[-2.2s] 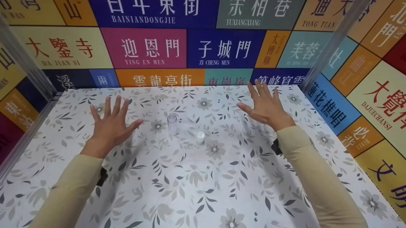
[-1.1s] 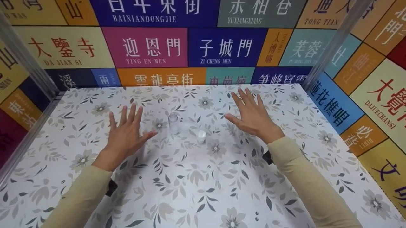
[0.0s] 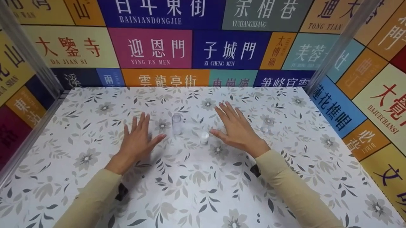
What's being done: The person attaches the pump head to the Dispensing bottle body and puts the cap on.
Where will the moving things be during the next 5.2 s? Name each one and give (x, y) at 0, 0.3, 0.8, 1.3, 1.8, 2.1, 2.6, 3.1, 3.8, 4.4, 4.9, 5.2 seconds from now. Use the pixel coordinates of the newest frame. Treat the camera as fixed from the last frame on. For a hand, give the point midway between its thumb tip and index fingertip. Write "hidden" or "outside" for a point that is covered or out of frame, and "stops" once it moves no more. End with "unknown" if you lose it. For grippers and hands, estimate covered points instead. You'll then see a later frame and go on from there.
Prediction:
white pump head: (204, 137) (204, 137) (204, 137) (204, 137) (204, 137) (204, 137) (204, 136) (204, 135) (203, 135) (202, 134) (201, 131) (199, 128)
right hand: (217, 116) (214, 118) (208, 122) (208, 125) (206, 128) (206, 130) (205, 130) (204, 131) (202, 132) (202, 130) (200, 129) (197, 124)

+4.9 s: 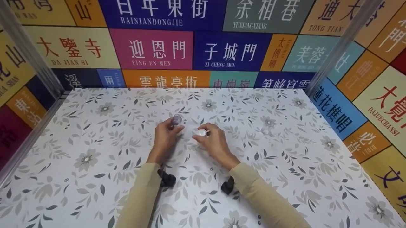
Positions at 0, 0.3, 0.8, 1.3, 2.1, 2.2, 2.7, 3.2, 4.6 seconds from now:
white pump head: (201, 132) (199, 129) (197, 126) (195, 120) (191, 114) (189, 114) (182, 114) (179, 111) (178, 109)
right hand: (200, 130) (198, 125) (200, 123) (198, 116) (193, 111) (191, 111) (184, 109) (182, 106) (181, 105)

